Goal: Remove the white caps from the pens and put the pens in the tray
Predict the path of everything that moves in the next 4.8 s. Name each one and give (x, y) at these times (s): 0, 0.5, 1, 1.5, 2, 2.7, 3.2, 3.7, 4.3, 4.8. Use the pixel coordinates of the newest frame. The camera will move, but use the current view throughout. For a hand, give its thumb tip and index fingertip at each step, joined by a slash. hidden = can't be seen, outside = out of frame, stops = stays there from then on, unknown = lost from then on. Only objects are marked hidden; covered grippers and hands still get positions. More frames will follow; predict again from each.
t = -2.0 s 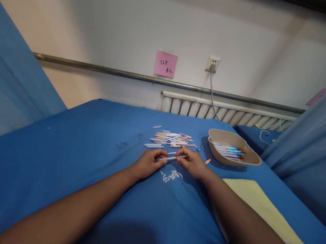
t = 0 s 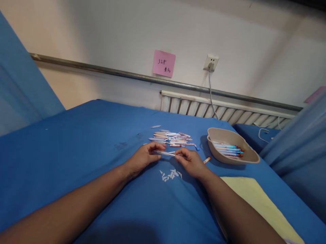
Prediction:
pale lilac pen: (167, 154) (168, 156) (169, 156) (168, 156) (220, 132) (224, 146) hidden hidden hidden hidden
white ink refill with dark tip: (172, 152) (172, 152) (172, 152) (172, 152) (172, 152) (172, 152) (172, 152) (172, 152) (171, 157) (176, 144)
left hand: (165, 156)/(164, 150) (165, 151)/(164, 155) (166, 156)/(164, 156) (168, 159)/(167, 156) (166, 154)/(165, 151) (164, 151)/(163, 150) (147, 137)/(147, 136) (155, 150)/(156, 147) (155, 151)/(156, 151) (157, 148)/(158, 149)
right hand: (176, 157)/(174, 157) (175, 158)/(173, 157) (175, 159)/(173, 158) (174, 159)/(172, 159) (222, 137)/(221, 136) (230, 147)/(226, 146) (179, 144)/(177, 143) (177, 157)/(174, 153) (178, 158)/(174, 158) (181, 148)/(179, 149)

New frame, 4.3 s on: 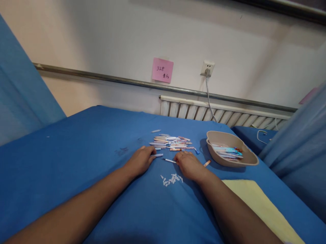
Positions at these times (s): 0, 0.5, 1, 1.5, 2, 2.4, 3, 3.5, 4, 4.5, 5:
white ink refill with dark tip: (172, 161) (177, 149) (174, 153) (173, 155) (171, 159) (172, 158) (173, 156) (187, 143) (190, 143) stops
lavender pen barrel: (158, 155) (157, 151) (158, 153) (160, 156) (163, 161) (161, 157) (167, 164) (163, 150) (168, 156) (162, 163) (156, 170)
left hand: (156, 156)/(157, 155) (158, 153)/(159, 153) (158, 156)/(159, 155) (160, 158)/(162, 158) (166, 163)/(169, 163) (163, 160)/(164, 158) (168, 170)/(170, 170) (162, 154)/(165, 148) (164, 160)/(170, 157) (157, 151)/(161, 150) (163, 146)/(163, 147)
right hand: (179, 162)/(175, 162) (181, 152)/(180, 153) (179, 152)/(178, 154) (178, 154)/(177, 157) (172, 160)/(169, 158) (174, 153)/(176, 155) (170, 158)/(175, 160) (194, 139)/(193, 146) (192, 138)/(191, 145) stops

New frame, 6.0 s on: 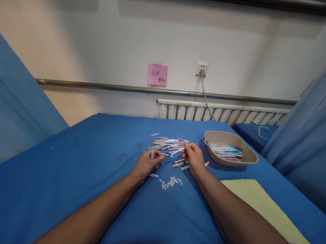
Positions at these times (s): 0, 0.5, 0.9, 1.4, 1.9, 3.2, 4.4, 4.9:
white ink refill with dark tip: (178, 150) (179, 150) (179, 150) (179, 151) (175, 153) (175, 154) (172, 159) (169, 159)
lavender pen barrel: (152, 155) (153, 155) (153, 156) (153, 156) (152, 155) (155, 155) (164, 161) (163, 162)
left hand: (166, 157)/(162, 158) (166, 158)/(165, 157) (166, 158)/(165, 158) (166, 158)/(165, 158) (165, 157)/(164, 157) (160, 157)/(162, 157) (166, 166)/(170, 160) (167, 162)/(171, 162)
right hand: (186, 143)/(185, 149) (188, 143)/(186, 149) (187, 144)/(186, 149) (187, 144)/(186, 149) (179, 149)/(180, 153) (177, 153)/(178, 155) (170, 160)/(167, 157) (173, 158)/(167, 149)

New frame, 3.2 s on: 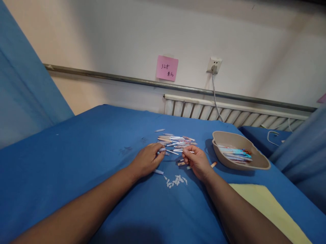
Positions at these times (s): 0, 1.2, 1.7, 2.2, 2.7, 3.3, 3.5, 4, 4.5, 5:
white ink refill with dark tip: (182, 151) (178, 155) (176, 155) (156, 132) (159, 136) (166, 141) (169, 143) (170, 144) (175, 152) (176, 152)
lavender pen barrel: (161, 150) (170, 157) (169, 158) (152, 140) (152, 152) (158, 156) (161, 159) (162, 160) (169, 157) (170, 156)
turquoise pen upper barrel: (188, 167) (188, 167) (188, 167) (188, 167) (188, 167) (188, 167) (188, 167) (191, 165) (192, 151) (191, 151)
left hand: (166, 152)/(168, 153) (173, 163)/(176, 157) (174, 158)/(177, 158) (157, 138)/(158, 138) (159, 142)/(162, 143) (165, 147)/(168, 148) (167, 149)/(170, 151) (168, 150)/(171, 153) (174, 156)/(173, 158) (174, 158)/(174, 157)
right hand: (185, 150)/(184, 153) (177, 156)/(173, 153) (181, 155)/(174, 145) (171, 164)/(168, 164) (165, 169)/(161, 170) (196, 153)/(195, 152) (196, 164)/(194, 160) (194, 167)/(192, 163) (195, 149)/(192, 151) (192, 150)/(191, 151)

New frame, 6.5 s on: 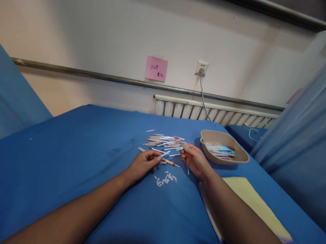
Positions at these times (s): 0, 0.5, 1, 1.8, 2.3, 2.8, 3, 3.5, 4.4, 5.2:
lavender pen barrel: (161, 157) (163, 158) (162, 161) (159, 163) (162, 156) (160, 156) (162, 157) (164, 157) (160, 152) (164, 157)
turquoise pen upper barrel: (182, 148) (178, 151) (174, 155) (173, 161) (175, 157) (175, 156) (175, 157) (175, 157) (175, 152) (175, 154)
left hand: (164, 159)/(163, 158) (165, 161)/(165, 160) (165, 162)/(167, 162) (166, 165)/(165, 165) (159, 150)/(158, 161) (162, 159)/(159, 154) (160, 152)/(159, 159) (162, 156)/(159, 159) (158, 153)/(157, 152) (162, 160)/(164, 158)
right hand: (184, 147)/(183, 148) (182, 150)/(182, 151) (176, 154)/(176, 154) (168, 164)/(168, 164) (171, 159)/(170, 157) (172, 158)/(170, 157) (172, 158)/(170, 158) (173, 158)/(170, 156) (174, 156)/(173, 151) (171, 156)/(172, 153)

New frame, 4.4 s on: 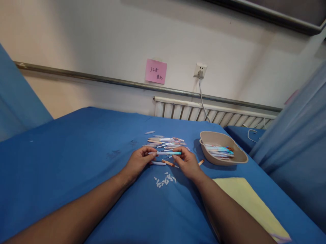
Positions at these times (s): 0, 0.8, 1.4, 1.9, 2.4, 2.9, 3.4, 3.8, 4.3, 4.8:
lavender pen barrel: (159, 153) (164, 158) (163, 157) (162, 157) (162, 158) (163, 160) stops
turquoise pen upper barrel: (174, 153) (175, 155) (168, 152) (167, 150) (167, 152) (169, 155) stops
teal pen clicker: (188, 170) (188, 170) (188, 170) (188, 169) (182, 158) (180, 147) (179, 149) (179, 149) (178, 151) (176, 154)
left hand: (158, 154)/(157, 153) (162, 161)/(164, 159) (165, 159)/(164, 163) (165, 158)/(163, 161) (164, 159)/(163, 160) (165, 162)/(164, 162) stops
right hand: (174, 157)/(173, 153) (171, 157)/(172, 154) (189, 144)/(186, 150) (186, 167)/(189, 166) (182, 160)/(182, 158) (182, 148)/(182, 144) (179, 149)/(178, 145) (179, 149)/(178, 145) (177, 152)/(178, 149) (177, 152)/(179, 158)

